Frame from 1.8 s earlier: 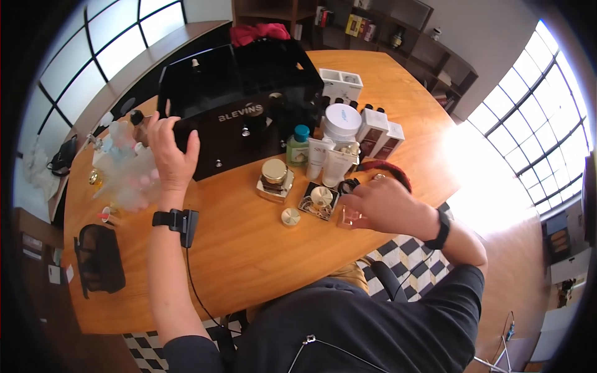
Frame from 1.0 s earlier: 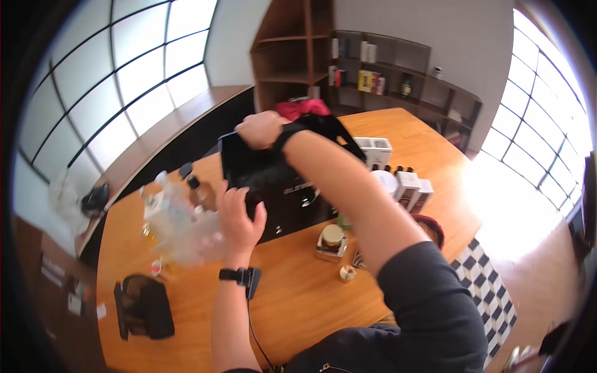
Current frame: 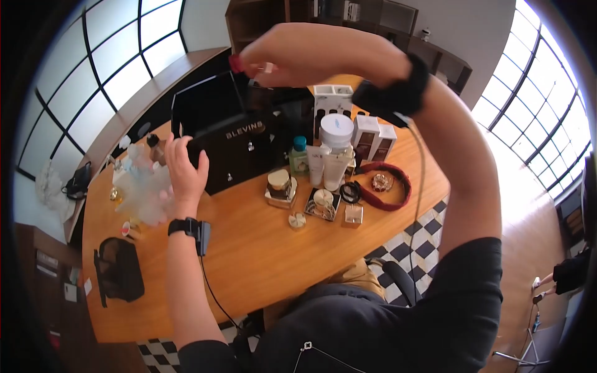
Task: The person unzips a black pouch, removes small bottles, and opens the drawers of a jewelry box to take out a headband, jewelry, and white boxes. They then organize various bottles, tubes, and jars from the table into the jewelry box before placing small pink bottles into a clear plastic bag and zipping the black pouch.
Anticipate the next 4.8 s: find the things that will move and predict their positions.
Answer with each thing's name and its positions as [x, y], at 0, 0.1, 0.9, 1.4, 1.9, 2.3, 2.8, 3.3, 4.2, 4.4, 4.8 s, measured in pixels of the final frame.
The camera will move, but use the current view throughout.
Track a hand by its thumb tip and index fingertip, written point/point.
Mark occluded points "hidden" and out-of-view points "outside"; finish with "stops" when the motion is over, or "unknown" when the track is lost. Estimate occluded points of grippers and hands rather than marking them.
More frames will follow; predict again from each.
clear plastic zip bag: [147, 196] [147, 196] [147, 196] [147, 196] [161, 197] [162, 196] [257, 279] [289, 276] [263, 278] [260, 283] [248, 276]
clear bottle with round pink cap: hidden hidden hidden hidden [164, 199] [163, 201] [269, 282] [267, 289] [263, 300] [265, 308] hidden
clear spray bottle with pink top: hidden hidden hidden hidden [156, 212] [151, 207] [245, 282] [252, 281] [263, 279] [262, 289] [249, 272]
clear bottle with round pink cap: hidden hidden hidden hidden [173, 192] [175, 195] [292, 284] [289, 291] [283, 302] [283, 304] [269, 286]
small dark bottle with gold cap: [261, 82] [300, 123] [369, 209] [365, 206] stops
left hand: [200, 151]/[190, 137] [199, 153]/[190, 137] [196, 158]/[189, 140] [172, 172]/[161, 151] [143, 203]/[142, 194] [131, 201]/[132, 196] [217, 278]/[225, 271] [286, 287]/[290, 287] [243, 313]/[244, 312] [244, 309]/[243, 306] [228, 293]/[223, 288]
right hand: [264, 81]/[260, 75] [310, 119]/[306, 111] [378, 211]/[375, 203] [371, 204]/[364, 198] [387, 205]/[382, 192] [379, 255]/[375, 245] [319, 262]/[302, 254] [305, 301]/[296, 280] [289, 255]/[287, 248] [283, 257]/[278, 243] [266, 286]/[259, 280]

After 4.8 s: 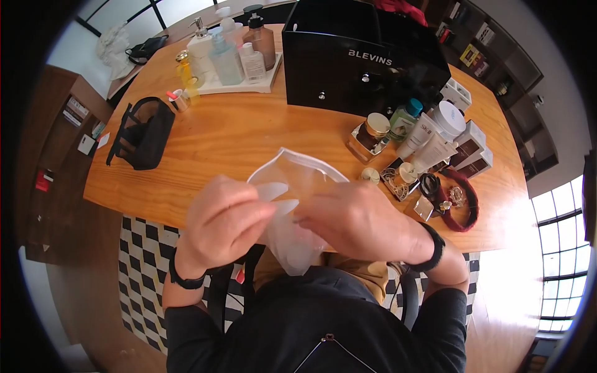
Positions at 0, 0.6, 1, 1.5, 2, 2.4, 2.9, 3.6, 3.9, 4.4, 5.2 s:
clear plastic zip bag: [294, 205] [284, 193] [297, 146] [291, 148] [287, 148] [296, 149] [275, 157] [300, 173] [281, 162] [299, 170] [299, 175]
clear bottle with round pink cap: hidden hidden hidden [339, 166] [400, 200] [390, 199] [367, 182] [395, 185] stops
clear spray bottle with pink top: [305, 201] [301, 166] [299, 144] [307, 150] [270, 155] [271, 161] [259, 169] [291, 184] [303, 187] [437, 182] [411, 200]
clear bottle with round pink cap: [319, 231] [315, 193] [312, 170] [298, 174] [286, 177] [291, 183] [278, 194] [294, 212] [292, 213] stops
frosted squeeze tube with pink cap: [283, 207] [282, 200] [282, 195] hidden hidden hidden hidden [255, 174] [263, 178] [256, 177] [258, 180]
frosted squeeze tube with pink cap: [271, 191] [262, 161] [258, 145] [259, 142] [244, 142] [257, 133] [244, 137] [244, 154] [254, 156] [244, 155] [247, 157]
left hand: [265, 212]/[268, 201] [256, 188]/[292, 179] [262, 176]/[298, 146] [275, 164]/[302, 138] [240, 172]/[271, 143] [249, 175]/[280, 150] [238, 180]/[260, 146] [287, 190]/[288, 159] [299, 206]/[307, 174] [254, 195]/[267, 154] [259, 204]/[275, 159]
right hand: [314, 228]/[311, 216] [289, 167]/[284, 158] [358, 146]/[337, 132] [352, 177]/[341, 157] [415, 202]/[414, 188] [405, 203]/[405, 189] [382, 183]/[379, 170] [409, 189]/[409, 168] [347, 206]/[335, 188] [468, 179]/[469, 166] [425, 202]/[430, 192]

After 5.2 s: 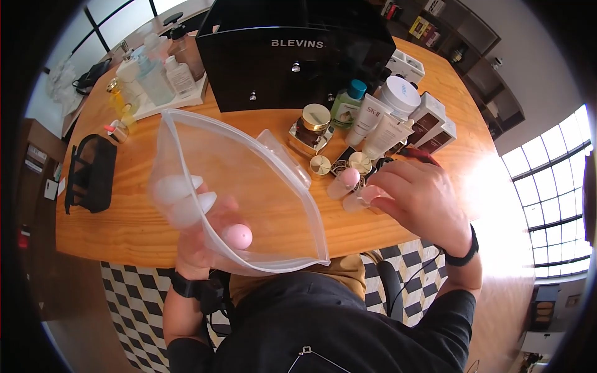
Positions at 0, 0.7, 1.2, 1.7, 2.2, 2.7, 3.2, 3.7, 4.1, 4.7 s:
clear plastic zip bag: [238, 191] [238, 206] [243, 197] [243, 203] [238, 198] [246, 215] [253, 217] [237, 196] [168, 208] [198, 197]
clear bottle with round pink cap: [235, 236] [306, 200] [392, 155] [322, 181] [318, 182] [313, 185] stops
frosted squeeze tube with pink cap: [192, 209] [210, 223] [199, 216] [202, 217] [207, 220] [192, 209] [206, 212] [299, 126] [292, 167] [271, 197]
frosted squeeze tube with pink cap: [176, 187] [198, 199] [180, 192] [180, 195] [185, 194] [188, 191] [191, 188] [193, 185] [176, 183] [184, 187]
left hand: [197, 236]/[207, 181] [215, 221]/[237, 204] [189, 237]/[217, 192] [186, 244]/[221, 200] [198, 243]/[229, 199] [206, 248]/[232, 197] [192, 215]/[223, 179] [178, 193]/[191, 176] [178, 196]/[199, 181] [175, 192]/[195, 185]
right hand: [380, 198]/[384, 186] [278, 262]/[253, 239] [411, 181]/[412, 139] [329, 185]/[331, 169] [317, 229]/[294, 215] [228, 254]/[187, 225] [261, 232]/[230, 218] [339, 127]/[321, 107] [314, 161]/[307, 161] [331, 172]/[318, 162]

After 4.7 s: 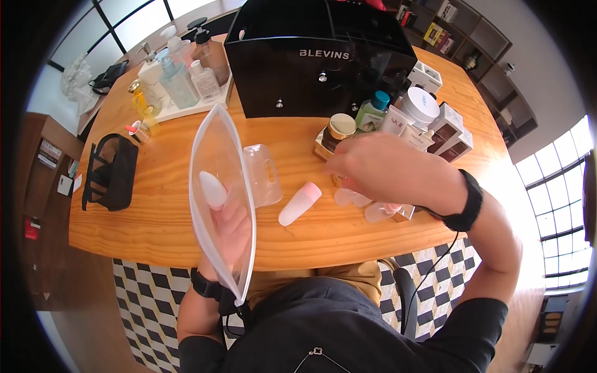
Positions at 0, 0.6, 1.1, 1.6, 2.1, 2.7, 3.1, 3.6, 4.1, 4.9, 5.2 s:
clear plastic zip bag: [227, 200] [215, 190] [234, 191] [227, 195] [225, 199] [266, 224] [278, 203] [230, 217] [218, 245] [234, 220] [232, 209]
frosted squeeze tube with pink cap: [299, 203] [299, 203] [306, 189] [311, 177] [320, 170] stops
frosted squeeze tube with pink cap: [213, 190] [206, 190] [210, 187] [209, 190] [209, 190] [221, 203] [234, 215] [330, 117] [293, 160] [300, 153] [300, 153]
left hand: [202, 194]/[224, 189] [207, 195]/[217, 193] [206, 197]/[213, 203] [202, 198]/[211, 206] [202, 196]/[215, 201] [207, 197]/[231, 188] [228, 210]/[242, 179] [204, 200]/[209, 197] [205, 204]/[214, 195] [210, 196]/[217, 197] [204, 196]/[211, 187]
right hand: [358, 180]/[345, 170] [317, 217]/[312, 212] [269, 207]/[271, 205] [323, 170]/[322, 165] [335, 162]/[330, 155] [253, 209]/[249, 207] [256, 204]/[247, 194] [347, 117]/[332, 97] [321, 165]/[320, 159] [279, 164]/[276, 147] [276, 240]/[242, 195]

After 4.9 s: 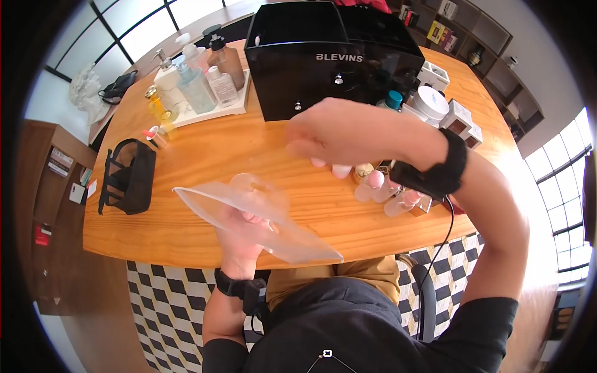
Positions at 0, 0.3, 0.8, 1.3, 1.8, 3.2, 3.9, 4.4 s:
clear plastic zip bag: [257, 219] [257, 206] [289, 172] [213, 157] [177, 110] [187, 114] stops
left hand: [233, 195]/[241, 196] [228, 195]/[236, 186] [216, 188]/[214, 164] [135, 147]/[138, 144] [130, 124]/[133, 120] [212, 133]/[214, 137] [209, 145]/[210, 144] [220, 142]/[221, 139]
right hand: [306, 159]/[301, 144] [307, 230]/[272, 188] [343, 143]/[308, 124] [404, 139]/[380, 104] [471, 164]/[465, 133] [448, 183]/[446, 164] [432, 184]/[432, 168] [452, 168]/[448, 162]

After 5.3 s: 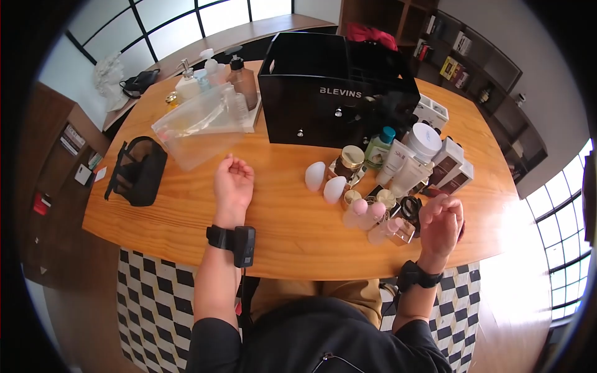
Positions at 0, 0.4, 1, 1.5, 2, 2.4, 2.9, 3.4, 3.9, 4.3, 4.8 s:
clear plastic zip bag: [199, 126] [199, 126] [199, 126] [199, 126] [199, 126] [199, 126] [199, 126] [199, 126] [195, 130] [242, 174] [302, 226]
left hand: [231, 155]/[231, 155] [229, 156]/[228, 155] [231, 155]/[232, 157] [232, 155]/[234, 155] [233, 157]/[235, 155] [239, 157]/[239, 156] [242, 155]/[242, 154] [198, 103]/[195, 92] [181, 116]/[177, 115] [214, 190]/[187, 180] [271, 265]/[283, 245]
right hand: [452, 214]/[444, 203] [448, 226]/[445, 220] [451, 235]/[447, 232] [474, 238]/[471, 235] [492, 239]/[491, 238] [477, 228]/[476, 225] [466, 225]/[465, 221] [482, 236]/[480, 234] [476, 236]/[474, 234] [460, 239]/[460, 240] [394, 271]/[397, 267]

